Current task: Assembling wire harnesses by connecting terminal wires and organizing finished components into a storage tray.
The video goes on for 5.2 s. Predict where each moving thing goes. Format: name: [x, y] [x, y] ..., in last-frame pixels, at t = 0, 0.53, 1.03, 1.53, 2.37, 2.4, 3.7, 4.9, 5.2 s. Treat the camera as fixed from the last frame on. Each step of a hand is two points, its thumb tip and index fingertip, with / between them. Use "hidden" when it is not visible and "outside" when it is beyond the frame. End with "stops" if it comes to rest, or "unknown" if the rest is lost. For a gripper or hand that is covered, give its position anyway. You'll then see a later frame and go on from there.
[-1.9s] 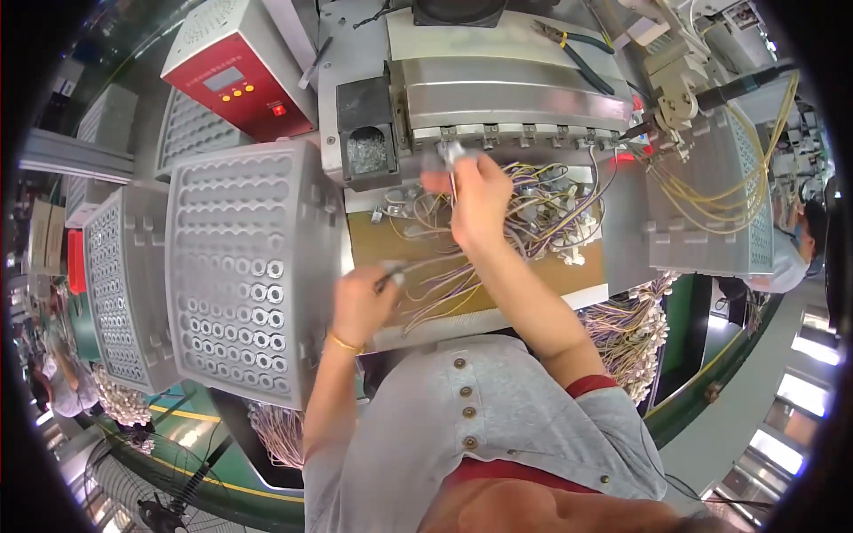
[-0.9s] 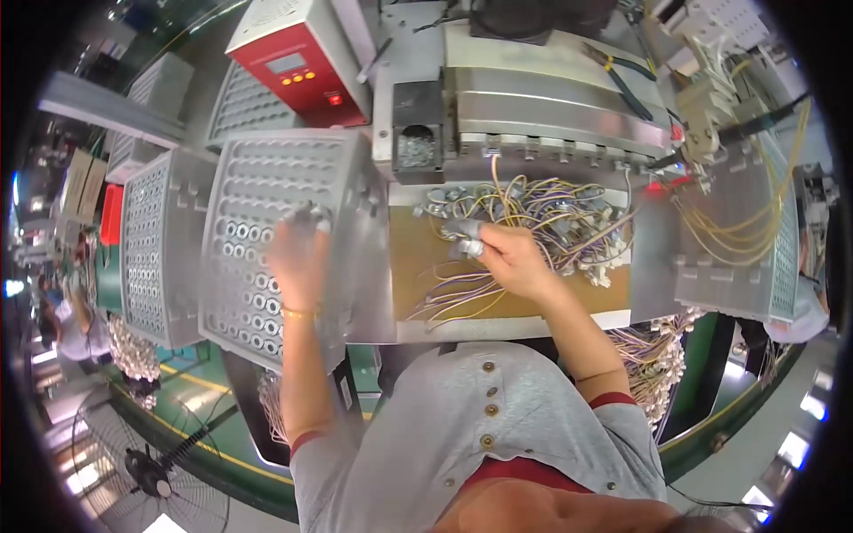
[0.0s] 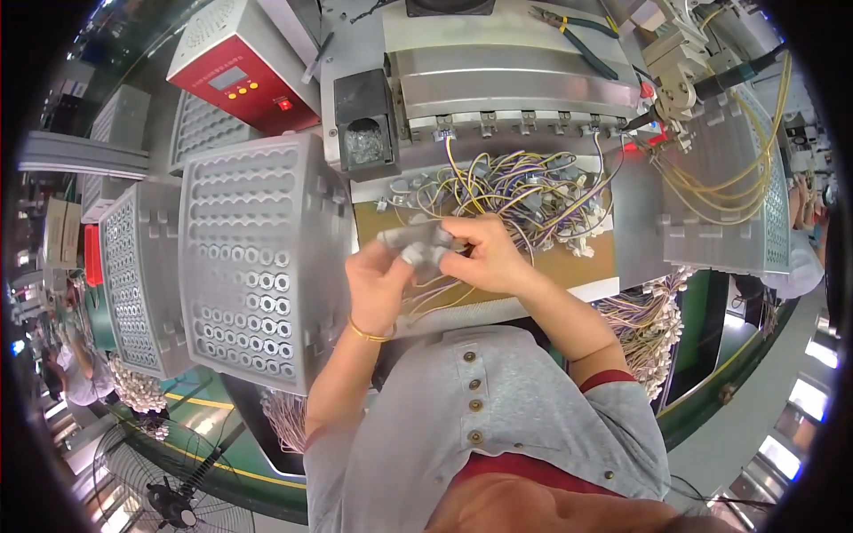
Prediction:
yellow-purple wire harness: [460, 247] [514, 191] [492, 168] stops
yellow-purple wire harness: hidden hidden [452, 262] [427, 253] [441, 238] [444, 238] [544, 178] hidden hidden
yellow-purple wire harness: hidden hidden hidden hidden hidden hidden hidden [446, 257] [455, 240]
small round metal component: [431, 248] [500, 156] [491, 138] [485, 128] [485, 128] [485, 128] hidden hidden hidden
small round metal component: hidden hidden hidden hidden [397, 248] [403, 247] [537, 150] hidden hidden
left hand: [414, 250]/[418, 234] [451, 268]/[454, 244] [407, 273]/[416, 260] [376, 256]/[371, 229] [388, 259]/[381, 230] [395, 260]/[388, 229] [464, 282]/[460, 255] [273, 250]/[262, 240] [217, 254]/[205, 248]
right hand: [440, 256]/[443, 252] [501, 164]/[501, 169] [493, 138]/[491, 150] [430, 261]/[429, 253] [431, 243]/[438, 237] [432, 244]/[439, 238] [539, 158]/[544, 163] [449, 264]/[437, 256] [450, 250]/[443, 243]

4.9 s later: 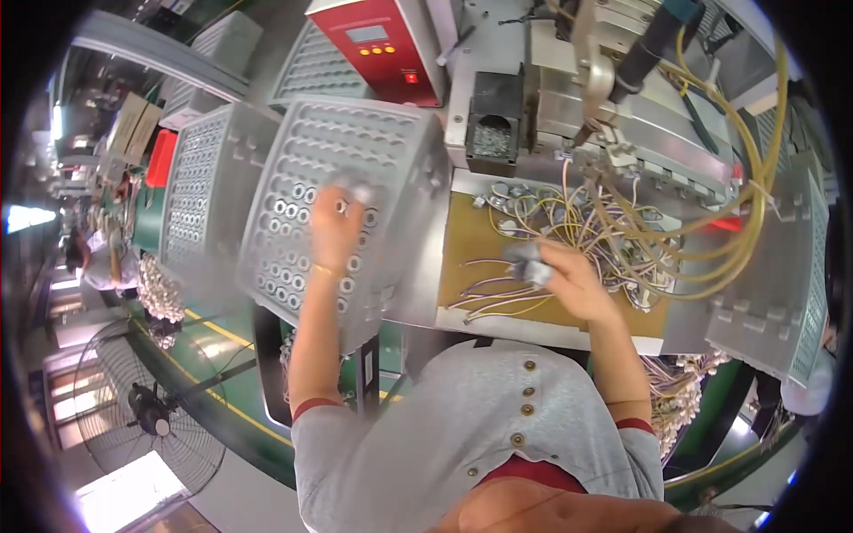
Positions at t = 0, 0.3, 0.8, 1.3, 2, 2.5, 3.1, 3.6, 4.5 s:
yellow-purple wire harness: [530, 265] [542, 252] [549, 259] [551, 267] [654, 236] [648, 222] [640, 211] [646, 220] hidden
yellow-purple wire harness: hidden hidden hidden hidden hidden [575, 279] [555, 292] [546, 286] [543, 290]
small round metal component: hidden [288, 193] [508, 251] [526, 257] [656, 207] [652, 191] [648, 187] [653, 191] hidden
left hand: [361, 207]/[353, 194] [301, 194]/[289, 184] [504, 264]/[504, 228] [518, 264]/[524, 242] [541, 298]/[553, 282] [522, 301]/[541, 289] [501, 301]/[515, 289] [481, 290]/[494, 276] [328, 203]/[320, 194]
right hand: [531, 273]/[522, 262] [535, 260]/[531, 251] [529, 260]/[535, 255] [537, 273]/[537, 267] [662, 216]/[663, 222] [648, 195]/[646, 194] [628, 181]/[646, 186] [653, 204]/[650, 198] [527, 296]/[537, 295]

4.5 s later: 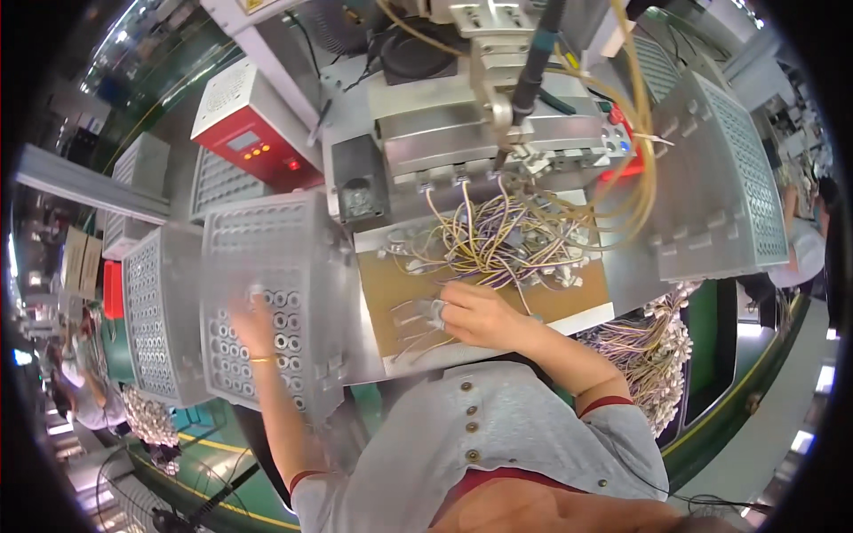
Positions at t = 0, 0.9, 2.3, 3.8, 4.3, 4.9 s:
yellow-purple wire harness: [443, 309] [463, 293] [500, 291] [535, 190] stops
yellow-purple wire harness: hidden hidden hidden [415, 312] [433, 291] [458, 289]
small round metal component: [256, 293] [424, 295] [473, 280] [531, 166] stops
left hand: [264, 295]/[255, 289] [423, 309]/[417, 278] [461, 287]/[467, 271] [350, 314]/[347, 293] [292, 297]/[280, 277] [423, 307]/[419, 279]
right hand: [444, 319]/[450, 315] [448, 299]/[447, 292] [478, 297]/[475, 288] [430, 320]/[430, 310] [432, 296]/[430, 291] [448, 294]/[453, 292]

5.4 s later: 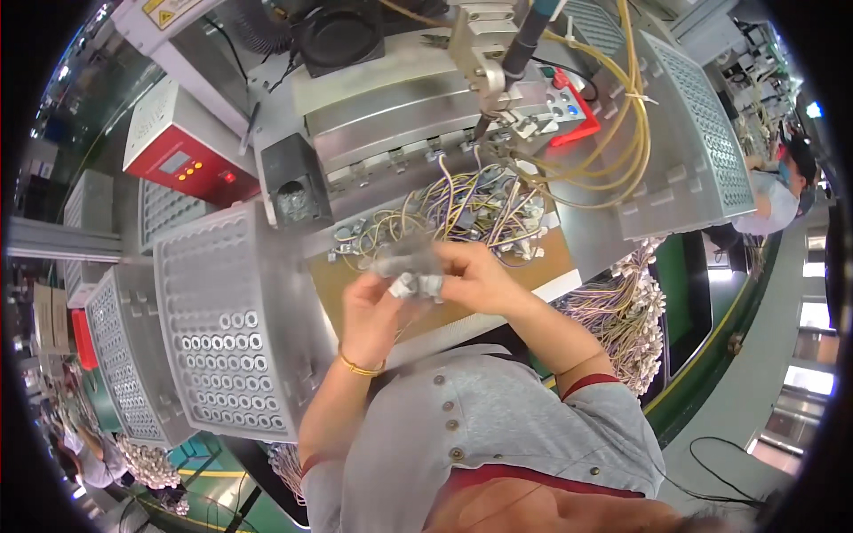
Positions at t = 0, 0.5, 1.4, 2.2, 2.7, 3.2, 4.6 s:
yellow-purple wire harness: [448, 273] [541, 181] [516, 161] stops
yellow-purple wire harness: hidden hidden [379, 295] [375, 295] [395, 287] [393, 296] [379, 202]
small round metal component: [417, 269] [537, 152] hidden hidden hidden hidden hidden
small round metal component: hidden hidden hidden [214, 335] [347, 301] [364, 301] [367, 176]
left hand: [408, 281]/[411, 252] [453, 290]/[447, 255] [341, 326]/[336, 308] [220, 329]/[208, 325] [352, 313]/[340, 283] [361, 313]/[357, 291] [351, 311]/[348, 294]
right hand: [425, 282]/[419, 273] [547, 151]/[549, 168] [411, 283]/[398, 269] [369, 306]/[365, 294] [380, 299]/[383, 294] [383, 304]/[388, 300] [392, 249]/[390, 245]

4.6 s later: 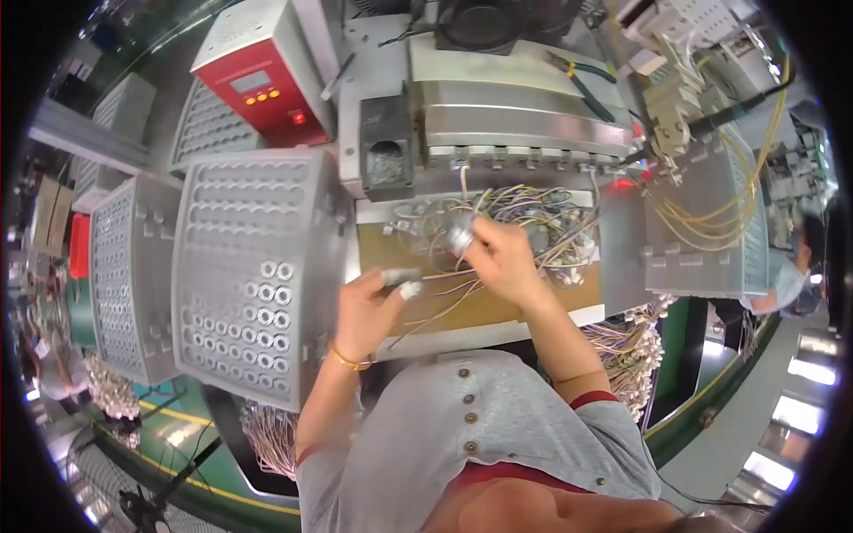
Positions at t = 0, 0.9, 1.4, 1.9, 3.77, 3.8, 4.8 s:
yellow-purple wire harness: [444, 276] [460, 259] [485, 265] [488, 267] [508, 190] stops
yellow-purple wire harness: hidden hidden hidden hidden [447, 276] [442, 272] [462, 258]
small round metal component: hidden [371, 264] [447, 268] [452, 270] [508, 161] stops
left hand: [407, 287]/[409, 269] [370, 269]/[362, 240] [440, 284]/[435, 250] [444, 289]/[440, 252] [396, 293]/[411, 276] [395, 292]/[409, 274] [391, 274]/[391, 243]
right hand: [470, 238]/[468, 234] [449, 261]/[454, 258] [461, 273]/[472, 269] [465, 276]/[475, 271] [498, 228]/[511, 232] [484, 240]/[497, 242] [456, 261]/[453, 256]

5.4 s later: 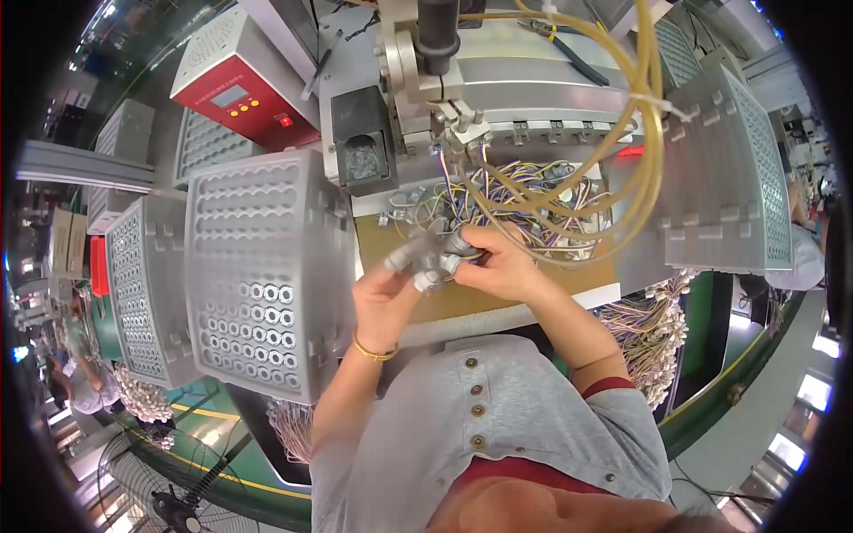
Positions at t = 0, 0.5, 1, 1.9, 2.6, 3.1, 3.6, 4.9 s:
yellow-purple wire harness: [471, 256] [464, 263] [532, 203] [525, 164] hidden hidden hidden hidden
yellow-purple wire harness: hidden hidden hidden [420, 279] [449, 273] [453, 268] [462, 272] [566, 188]
small round metal component: [432, 261] [435, 260] [525, 176] [521, 139] hidden hidden hidden hidden
small round metal component: hidden hidden hidden hidden [202, 288] [407, 272] [427, 277] [561, 157]
left hand: [430, 277]/[420, 240] [422, 261]/[427, 245] [458, 265]/[455, 236] [365, 313]/[366, 294] [209, 287]/[197, 285] [405, 284]/[396, 249] [423, 294]/[412, 257] [399, 295]/[398, 278]
right hand: [453, 267]/[468, 258] [443, 273]/[442, 266] [514, 186]/[515, 183] [492, 243]/[494, 238] [446, 281]/[443, 277] [429, 271]/[441, 269] [444, 278]/[462, 272] [570, 159]/[568, 167]

